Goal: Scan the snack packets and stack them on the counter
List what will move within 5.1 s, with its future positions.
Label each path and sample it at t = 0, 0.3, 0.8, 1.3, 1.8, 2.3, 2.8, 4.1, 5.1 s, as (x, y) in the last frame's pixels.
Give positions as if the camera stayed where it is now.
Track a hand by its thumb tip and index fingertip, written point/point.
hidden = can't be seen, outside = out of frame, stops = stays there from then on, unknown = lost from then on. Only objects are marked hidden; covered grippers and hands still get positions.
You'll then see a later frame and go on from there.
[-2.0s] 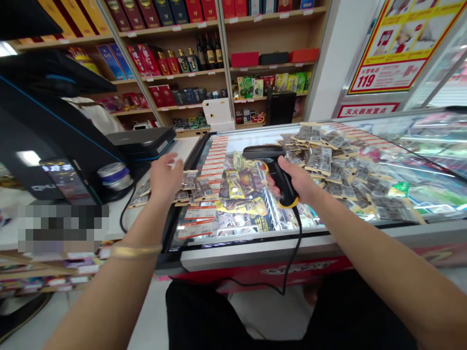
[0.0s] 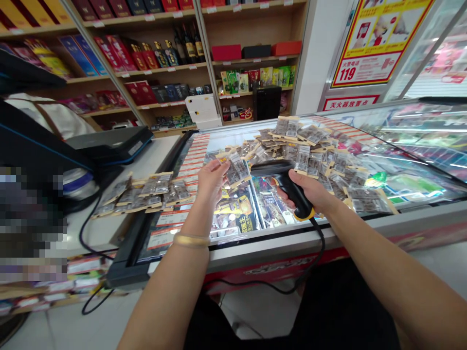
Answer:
black and yellow barcode scanner: (283, 181) (247, 178) (215, 182) (254, 163) (276, 168) (270, 176) (268, 179) (222, 178) (282, 161)
clear snack packet with tan edges: (235, 166) (184, 166) (133, 186) hidden hidden hidden hidden hidden hidden
clear snack packet with tan edges: hidden hidden hidden hidden (246, 177) (224, 162) (224, 162) (152, 167) (154, 176)
left hand: (237, 161)/(225, 163) (184, 157)/(178, 158) (133, 179)/(131, 178) (187, 161)/(185, 162) (251, 189)/(238, 183) (229, 161)/(226, 161) (225, 162)/(222, 163) (150, 166)/(153, 166) (253, 170)/(250, 170)
right hand: (288, 171)/(271, 185) (244, 169)/(239, 182) (209, 168)/(208, 187) (252, 147)/(243, 165) (278, 155)/(265, 172) (273, 167)/(262, 184) (267, 168)/(260, 185) (217, 164)/(214, 182) (284, 144)/(269, 162)

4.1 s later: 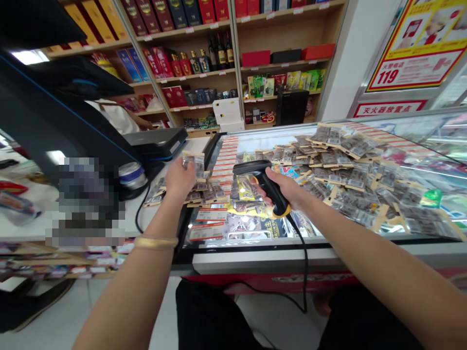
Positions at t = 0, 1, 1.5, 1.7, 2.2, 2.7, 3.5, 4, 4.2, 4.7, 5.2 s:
black and yellow barcode scanner: (262, 180) (325, 167) (328, 170) (327, 171) (327, 178) (324, 180) (252, 181) (264, 176) (287, 169) (324, 166) (323, 168)
clear snack packet with tan edges: hidden hidden (298, 174) (298, 174) (272, 161) (268, 161) (170, 178) hidden hidden hidden hidden
left hand: (192, 163)/(194, 163) (287, 173)/(283, 173) (302, 184)/(291, 177) (300, 183)/(291, 177) (271, 156)/(265, 157) (270, 154)/(267, 156) (167, 174)/(170, 177) (174, 158)/(172, 158) (217, 150)/(217, 146) (277, 155)/(272, 163) (266, 163)/(258, 167)
right hand: (259, 165)/(252, 183) (330, 150)/(310, 167) (334, 152)/(311, 170) (332, 154)/(311, 171) (337, 169)/(310, 181) (332, 172)/(308, 183) (251, 171)/(244, 186) (263, 164)/(255, 181) (287, 155)/(275, 172) (330, 153)/(308, 168) (332, 157)/(307, 172)

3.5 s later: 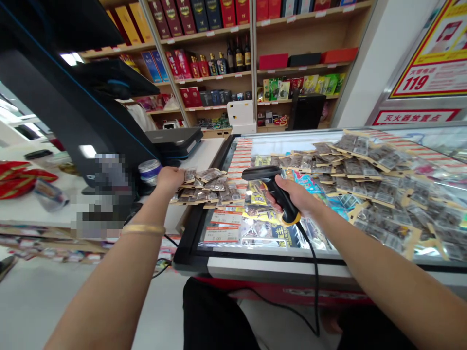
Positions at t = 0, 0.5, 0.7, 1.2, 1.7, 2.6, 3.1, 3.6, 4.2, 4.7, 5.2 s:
black and yellow barcode scanner: (271, 186) (284, 182) (309, 177) (350, 176) (350, 178) (344, 187) (344, 187) (323, 179) (263, 185) (281, 178) outside
clear snack packet with tan edges: hidden hidden hidden (288, 157) (283, 164) (283, 164) (280, 164) (235, 152) (207, 172) hidden hidden
left hand: (183, 172)/(186, 176) (193, 157)/(189, 157) (235, 152)/(234, 148) (294, 160)/(288, 168) (283, 167)/(275, 171) (284, 171)/(283, 169) (280, 170)/(279, 169) (232, 160)/(228, 146) (201, 174)/(199, 171) (212, 165)/(211, 162) (340, 208)/(335, 198)
right hand: (272, 176)/(261, 190) (285, 170)/(273, 186) (312, 162)/(295, 178) (359, 163)/(330, 177) (363, 168)/(330, 181) (353, 176)/(333, 189) (352, 177)/(331, 190) (330, 172)/(310, 185) (258, 173)/(255, 188) (283, 168)/(269, 184) outside/(442, 234)

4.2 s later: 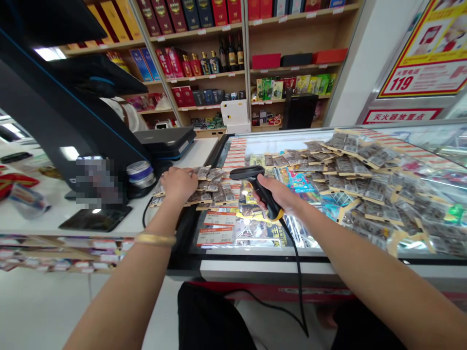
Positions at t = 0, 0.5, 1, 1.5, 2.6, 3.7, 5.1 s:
black and yellow barcode scanner: (257, 185) (274, 178) outside outside (443, 282) (331, 205) (275, 198)
clear snack packet with tan edges: hidden hidden hidden (358, 217) (341, 197) (271, 181) (176, 170)
left hand: (193, 176)/(191, 172) (204, 166)/(204, 163) (333, 207)/(328, 197) (363, 230)/(338, 201) (345, 218)/(336, 202) (270, 185)/(263, 184) (172, 173)/(172, 171)
right hand: (251, 173)/(248, 188) (276, 167)/(262, 184) outside/(429, 229) outside/(454, 242) outside/(406, 274) (333, 188)/(317, 207) (276, 181)/(265, 200)

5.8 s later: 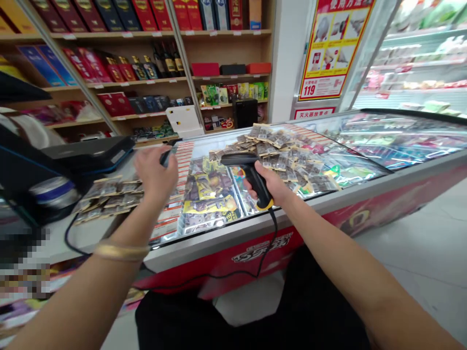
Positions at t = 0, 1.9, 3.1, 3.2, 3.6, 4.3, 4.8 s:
black and yellow barcode scanner: (249, 171) (239, 185) (236, 184) (230, 180) (202, 188) (233, 176) (308, 169)
clear snack packet with tan edges: hidden (202, 178) (199, 179) (184, 174) (123, 183) hidden hidden
left hand: (173, 157)/(171, 150) (201, 173)/(199, 178) (193, 176)/(197, 175) (179, 170)/(181, 169) (125, 180)/(115, 179) (179, 162)/(177, 153) (270, 179)/(263, 181)
right hand: (251, 155)/(238, 174) (236, 171)/(231, 188) (233, 171)/(225, 186) (228, 167)/(218, 183) (200, 173)/(191, 191) (234, 162)/(223, 179) (313, 155)/(294, 168)

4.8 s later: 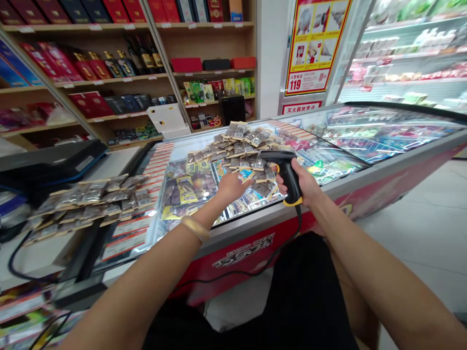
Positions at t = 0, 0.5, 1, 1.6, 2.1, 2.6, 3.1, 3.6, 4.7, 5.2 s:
black and yellow barcode scanner: (285, 169) (285, 171) (245, 172) (211, 172) (210, 184) (209, 187) (204, 182) (172, 194) (246, 172) (245, 171)
clear snack packet with tan edges: hidden (250, 186) (198, 184) (176, 180) (175, 181) (175, 182) (153, 177) (87, 193) hidden hidden
left hand: (250, 180)/(244, 182) (243, 181)/(238, 184) (189, 181)/(185, 179) (166, 178)/(168, 171) (173, 176)/(170, 170) (173, 178)/(172, 174) (143, 171)/(137, 164) (87, 191)/(83, 197) (235, 163)/(230, 162) (219, 178)/(215, 174)
right hand: (288, 154)/(272, 168) (290, 156)/(272, 168) (245, 158)/(234, 172) (210, 159)/(199, 175) (207, 172)/(200, 187) (204, 178)/(203, 192) (200, 169)/(193, 185) (168, 179)/(158, 198) (248, 160)/(237, 174) (249, 161)/(236, 174)

